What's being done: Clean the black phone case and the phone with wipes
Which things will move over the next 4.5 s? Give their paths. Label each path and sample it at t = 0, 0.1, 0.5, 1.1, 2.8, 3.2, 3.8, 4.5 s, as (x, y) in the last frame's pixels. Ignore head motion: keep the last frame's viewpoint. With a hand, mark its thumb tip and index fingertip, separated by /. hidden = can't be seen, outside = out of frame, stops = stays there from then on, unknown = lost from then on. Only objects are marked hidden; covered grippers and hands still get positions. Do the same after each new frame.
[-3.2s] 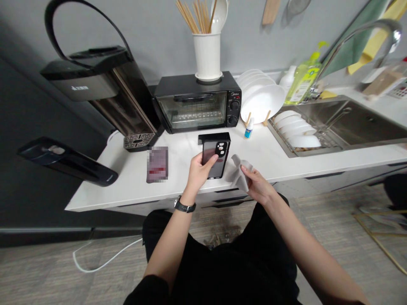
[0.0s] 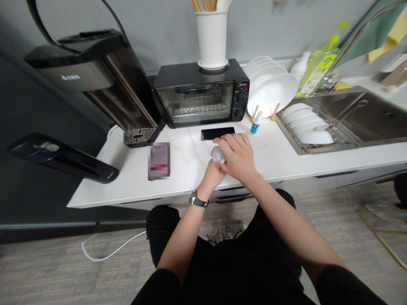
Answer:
gray cleaning wipe: (219, 154) (219, 153) (228, 144) (219, 156) (220, 157) (235, 148) (220, 158) (224, 155)
right hand: (220, 153)/(212, 143) (221, 153)/(215, 141) (217, 147)/(227, 139) (221, 151)/(214, 143) (225, 156)/(216, 147) (222, 153)/(230, 138) (225, 156)/(212, 153) (223, 155)/(227, 158)

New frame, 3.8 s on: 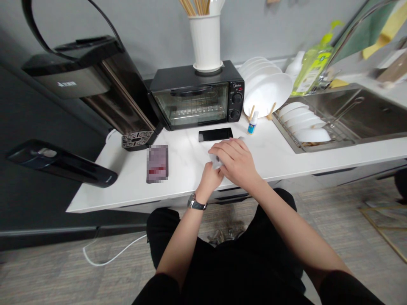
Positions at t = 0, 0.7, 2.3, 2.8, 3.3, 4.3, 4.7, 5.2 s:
gray cleaning wipe: (216, 159) (220, 156) (214, 163) (231, 146) (238, 137) (246, 155) (244, 161) (243, 164)
left hand: (223, 165)/(225, 167) (222, 167)/(224, 173) (220, 165)/(225, 158) (223, 163)/(226, 167) (222, 165)/(224, 168) (214, 150)/(214, 144) (240, 154)/(235, 158) (227, 141)/(226, 141)
right hand: (221, 157)/(208, 154) (219, 156)/(224, 159) (215, 158)/(207, 158) (216, 150)/(225, 143) (215, 153)/(208, 155) (254, 157)/(247, 146) (245, 162)/(241, 149) (242, 160)/(238, 160)

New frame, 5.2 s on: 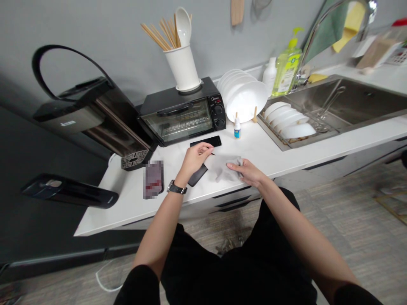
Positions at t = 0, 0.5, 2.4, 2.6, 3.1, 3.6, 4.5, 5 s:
dark gray smartphone: (207, 141) (208, 143) (216, 174) (218, 171) (223, 171) (216, 173) (216, 172) (223, 170)
gray cleaning wipe: (229, 169) (228, 168) hidden (244, 156) (243, 158) (235, 153) (227, 161) (213, 176)
left hand: (213, 150)/(213, 149) (207, 150)/(206, 139) (216, 174)/(216, 161) (220, 182)/(216, 160) (221, 181)/(221, 162) (211, 186)/(205, 164) (211, 186)/(203, 163) (208, 187)/(203, 164)

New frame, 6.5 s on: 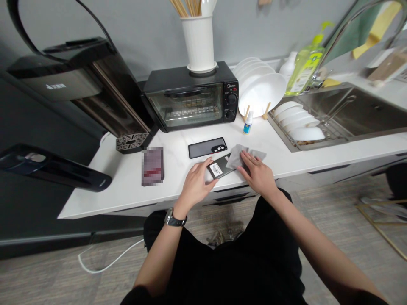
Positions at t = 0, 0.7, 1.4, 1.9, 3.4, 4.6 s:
gray cleaning wipe: (245, 157) (221, 171) (227, 162) (227, 170) (241, 165) (241, 162)
right hand: (237, 168)/(238, 153) (214, 192)/(211, 174) (213, 175)/(217, 158) (222, 188)/(218, 172) (234, 177)/(229, 163) (234, 176)/(229, 162)

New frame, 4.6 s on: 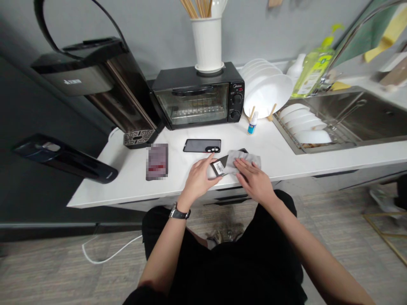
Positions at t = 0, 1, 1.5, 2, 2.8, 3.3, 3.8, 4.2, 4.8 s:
gray cleaning wipe: (243, 162) (242, 164) (240, 155) (233, 168) (225, 163) (250, 160) (227, 162) (236, 167) (244, 156)
right hand: (236, 175)/(232, 162) (231, 178)/(228, 164) (223, 165)/(228, 152) (223, 185)/(219, 170) (207, 179)/(213, 160) (237, 173)/(238, 157) (209, 178)/(215, 160) (224, 184)/(223, 167) (223, 166)/(230, 151)

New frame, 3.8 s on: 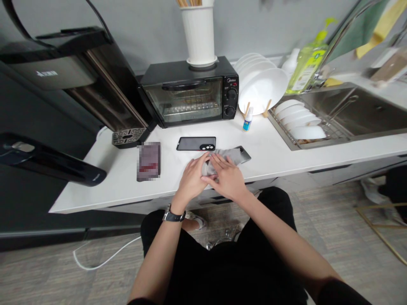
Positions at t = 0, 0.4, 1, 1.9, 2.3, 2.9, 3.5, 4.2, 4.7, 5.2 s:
dark gray smartphone: (232, 158) (230, 160) (222, 162) (224, 161) (230, 159) (225, 162) (226, 161) (231, 159) (225, 161) (231, 158)
gray cleaning wipe: (223, 160) (232, 165) (241, 153) (244, 153) (222, 166) (248, 153) (241, 164) (223, 165) (248, 155) (223, 165)
right hand: (204, 176)/(210, 158) (220, 183)/(219, 165) (219, 164)/(226, 149) (225, 162)/(231, 147) (203, 189)/(206, 168) (227, 161)/(234, 147) (228, 179)/(225, 163) (205, 186)/(207, 166) (232, 162)/(236, 147) (201, 184)/(207, 163)

